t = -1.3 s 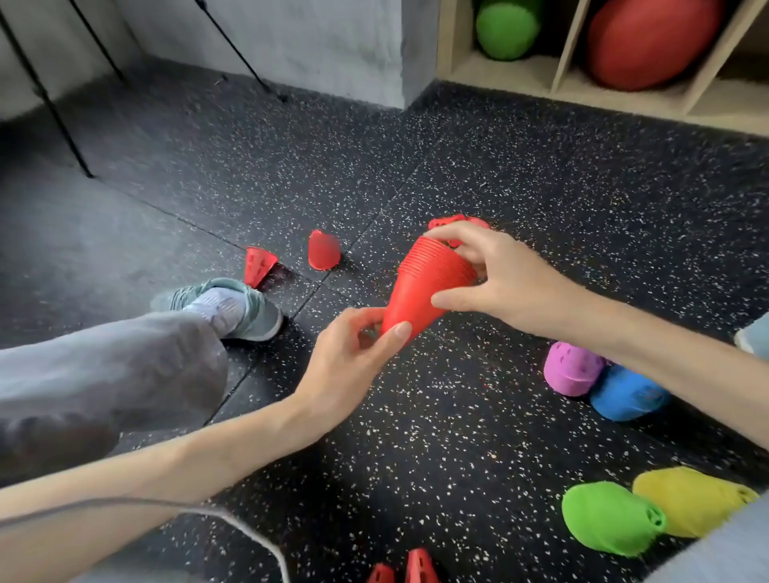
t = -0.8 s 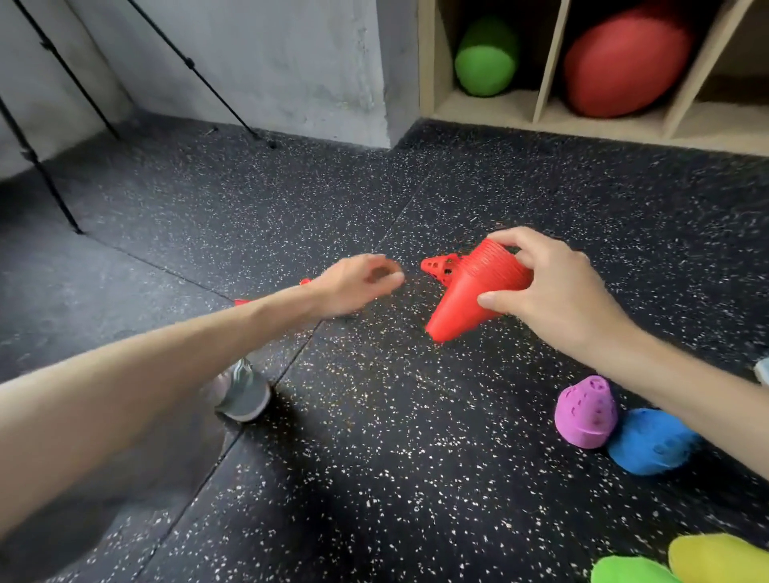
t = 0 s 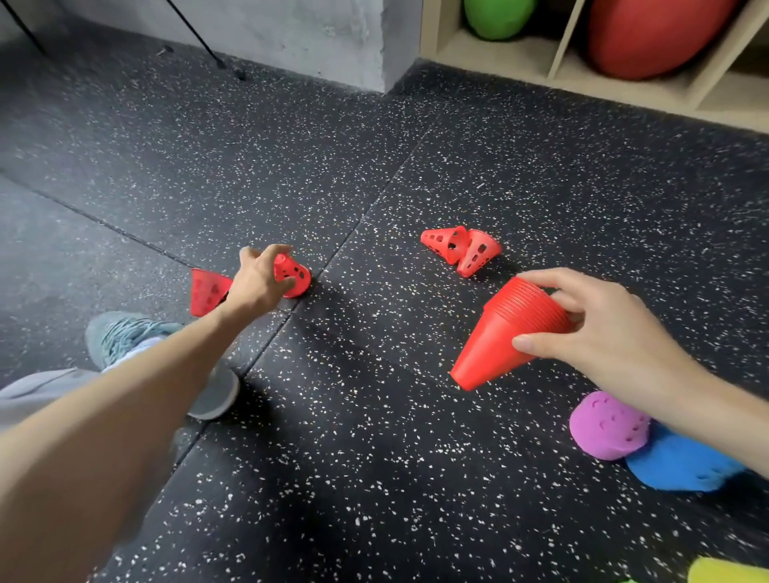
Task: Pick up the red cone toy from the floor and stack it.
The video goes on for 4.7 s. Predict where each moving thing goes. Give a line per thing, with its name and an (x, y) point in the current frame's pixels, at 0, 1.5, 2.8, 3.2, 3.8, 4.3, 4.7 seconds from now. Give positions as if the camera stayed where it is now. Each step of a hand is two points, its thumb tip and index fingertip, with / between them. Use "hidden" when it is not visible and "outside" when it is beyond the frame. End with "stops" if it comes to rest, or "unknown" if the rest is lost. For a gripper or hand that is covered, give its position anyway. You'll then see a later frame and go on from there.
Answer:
stack of red cones: (507, 331) (588, 312) (508, 337) (508, 333) (570, 309) (585, 539) outside
red perforated cone: (290, 275) (588, 368) hidden hidden hidden hidden hidden
red perforated cone: (208, 291) (208, 291) (225, 291) (266, 294) (548, 398) hidden hidden
left hand: (291, 282)/(285, 252) (530, 342)/(506, 340) (234, 303)/(226, 283) (288, 302)/(291, 294) (518, 350)/(518, 330) (606, 581)/(551, 457) outside
right hand: (513, 347)/(509, 287) (597, 334)/(617, 252) (516, 358)/(517, 293) (517, 353)/(518, 288) (566, 341)/(587, 234) (582, 575)/(588, 447) outside/(557, 506)

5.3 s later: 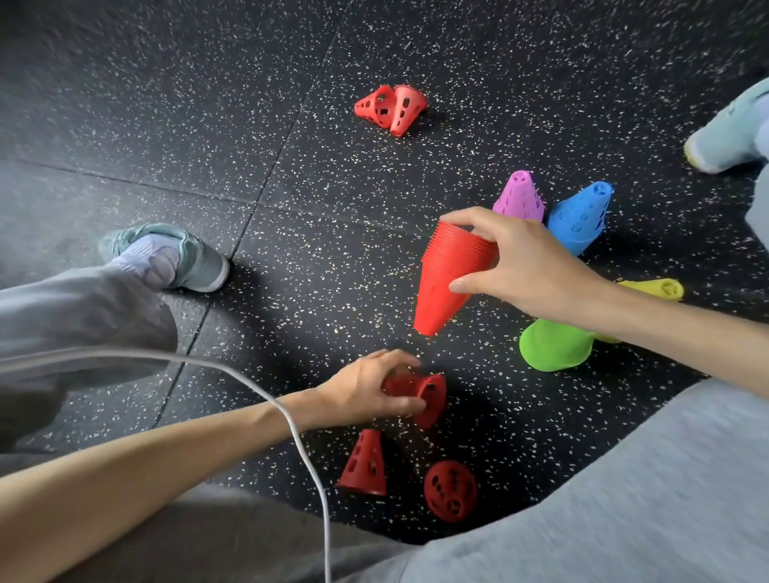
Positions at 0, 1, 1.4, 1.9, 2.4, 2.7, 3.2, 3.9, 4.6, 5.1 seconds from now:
stack of red cones: (449, 275) (445, 242) (455, 244) (454, 256) (455, 254) (460, 240) (451, 258) (497, 358) (502, 349) (539, 258)
red perforated cone: (418, 396) (423, 276) hidden hidden hidden hidden hidden hidden hidden hidden
red perforated cone: (364, 465) (364, 465) (364, 465) (379, 466) (398, 430) (413, 309) (432, 295) hidden hidden hidden
red perforated cone: (451, 490) (451, 490) (451, 490) (451, 490) (451, 490) (451, 490) (451, 490) (451, 490) (447, 466) (421, 280)
left hand: (423, 405)/(420, 362) (428, 273)/(414, 249) (434, 383)/(433, 329) (360, 472)/(402, 435) (388, 428)/(404, 400) (405, 322)/(394, 318) (425, 287)/(417, 294) (442, 487)/(467, 446) (457, 461)/(471, 445) (390, 283)/(399, 283)
right hand: (448, 288)/(440, 222) (444, 254)/(440, 188) (457, 253)/(453, 186) (455, 262)/(450, 198) (456, 261)/(451, 197) (459, 252)/(459, 187) (449, 257)/(446, 204) (504, 376)/(476, 299) (512, 365)/(491, 291) (540, 274)/(558, 200)

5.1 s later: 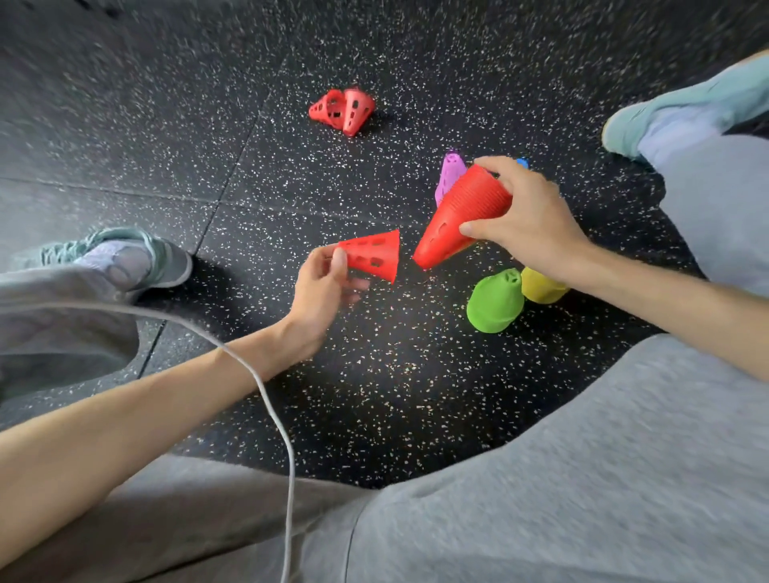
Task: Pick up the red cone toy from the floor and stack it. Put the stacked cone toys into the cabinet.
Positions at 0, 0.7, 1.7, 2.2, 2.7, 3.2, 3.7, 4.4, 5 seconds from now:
stack of red cones: (460, 216) (419, 180) (425, 43) (415, 34) (399, 66) (411, 59) (420, 81) (397, 59) (409, 52)
red perforated cone: (371, 255) (387, 208) hidden hidden hidden hidden hidden hidden hidden
red perforated cone: (328, 109) (328, 109) (328, 109) (329, 110) (331, 110) (329, 118) (363, 133) (372, 77) hidden
red perforated cone: (357, 111) (357, 111) (357, 111) (357, 111) (357, 111) (357, 111) (390, 116) (385, 81) hidden
left hand: (339, 252)/(349, 255) (365, 221)/(367, 220) (361, 87)/(375, 90) (359, 102)/(344, 73) (339, 127)/(335, 90) (350, 119)/(325, 110) (378, 146)/(360, 113) (401, 93)/(379, 33) (395, 57)/outside
right hand: (461, 229)/(471, 166) (420, 179)/(436, 138) (425, 55)/outside (414, 37)/outside (396, 70)/(415, 28) (408, 63)/(430, 22) (418, 82)/(437, 50) (403, 53)/(414, 12) (448, 77)/(465, 34)

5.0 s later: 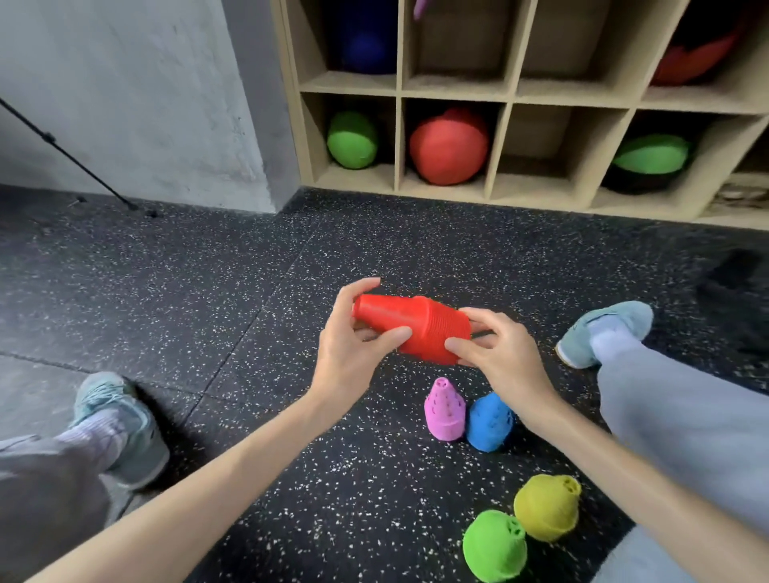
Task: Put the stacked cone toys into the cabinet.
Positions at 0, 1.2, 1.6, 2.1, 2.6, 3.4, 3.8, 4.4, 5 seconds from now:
stack of red cones: (415, 326) (435, 375) (453, 392) (454, 390) (455, 384) (486, 342) (526, 344) (537, 370) (520, 372)
stack of pink cones: (445, 410) (445, 410) (445, 410) (445, 410) (436, 425) (453, 389) (499, 396) (503, 412) (497, 415)
left hand: (405, 332)/(381, 282) (430, 367)/(423, 338) (460, 396)/(452, 366) (446, 419)/(427, 386) (446, 413)/(433, 386) (466, 384)/(451, 341) (498, 395)/(486, 351) (490, 426)/(478, 388) (496, 427)/(482, 391)
right hand: (446, 345)/(456, 312) (467, 413)/(451, 396) (462, 377)/(449, 350) (467, 370)/(456, 354) (470, 365)/(460, 346) (509, 317)/(506, 290) (549, 317)/(543, 292) (560, 352)/(552, 331) (529, 357)/(526, 330)

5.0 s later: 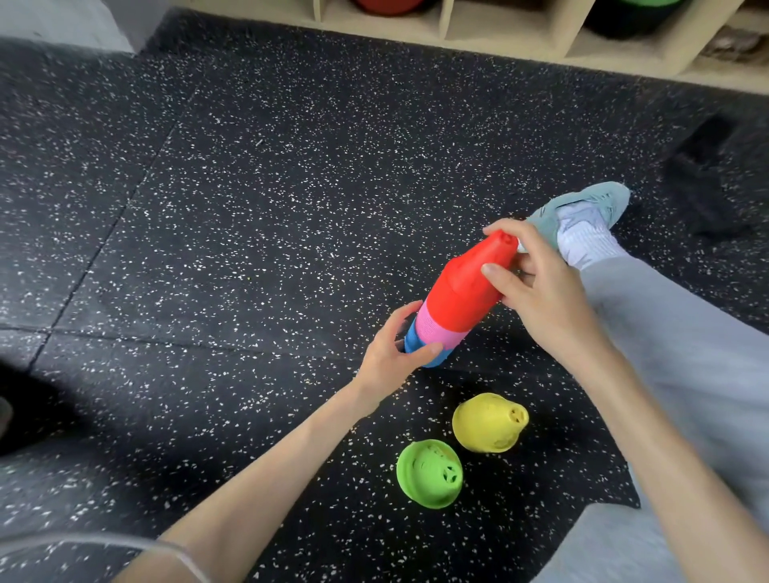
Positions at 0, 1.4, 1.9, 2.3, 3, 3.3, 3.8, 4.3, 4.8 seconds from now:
stack of red cones: (470, 284) (435, 261) (479, 304) (513, 329) (496, 342) (479, 370) (488, 329) (488, 310) (530, 268)
stack of pink cones: (440, 329) (425, 365) (433, 450) (481, 463) (473, 453) (452, 467) (460, 422) (462, 399) (476, 374)
stack of blue cones: (425, 349) (419, 385) (417, 458) (449, 485) (449, 482) (436, 480) (441, 447) (441, 431) (435, 400)
stack of green cones: (430, 474) (430, 474) (430, 474) (430, 474) (430, 474) (430, 474) (425, 476) (426, 464) (407, 434)
left hand: (438, 347)/(423, 304) (433, 371)/(408, 322) (431, 431)/(411, 359) (464, 463)/(444, 394) (454, 468)/(444, 403) (443, 475)/(426, 399) (433, 491)/(416, 411) (446, 494)/(418, 403) (425, 462)/(412, 366)
right hand: (485, 268)/(484, 230) (438, 227)/(431, 166) (494, 276)/(512, 172) (541, 293)/(551, 220) (507, 319)/(517, 265) (499, 368)/(501, 310) (510, 305)/(508, 260) (478, 314)/(503, 236) (542, 260)/(585, 171)

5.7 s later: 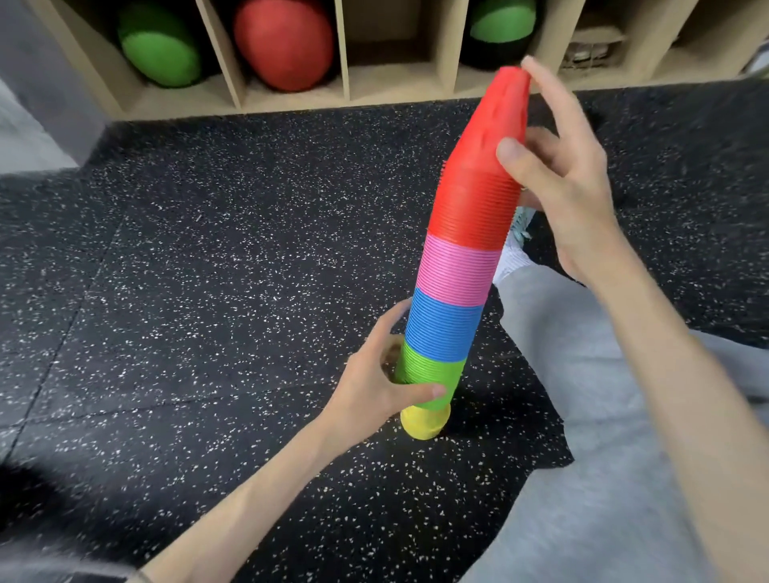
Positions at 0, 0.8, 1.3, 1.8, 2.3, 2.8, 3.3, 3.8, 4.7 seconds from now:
stack of red cones: (484, 166) (449, 235) (457, 232) (411, 215) outside hidden hidden hidden (144, 26)
stack of pink cones: (458, 272) (439, 311) (445, 305) (388, 298) (86, 199) hidden hidden hidden (94, 82)
stack of blue cones: (442, 327) (433, 348) (437, 345) (374, 342) (54, 306) hidden hidden hidden (63, 104)
stack of green cones: (429, 376) (427, 382) (430, 380) (361, 384) outside hidden hidden hidden (23, 115)
stack of yellow cones: (425, 421) (425, 421) (424, 411) (352, 416) outside hidden hidden hidden (8, 145)
left hand: (442, 390)/(414, 300) (443, 403)/(412, 336) (443, 410)/(415, 361) (385, 410)/(354, 351) (152, 393)/(82, 289) unknown
right hand: (498, 146)/(527, 70) (450, 225)/(464, 169) (438, 256)/(474, 163) (386, 239)/(433, 123) unknown

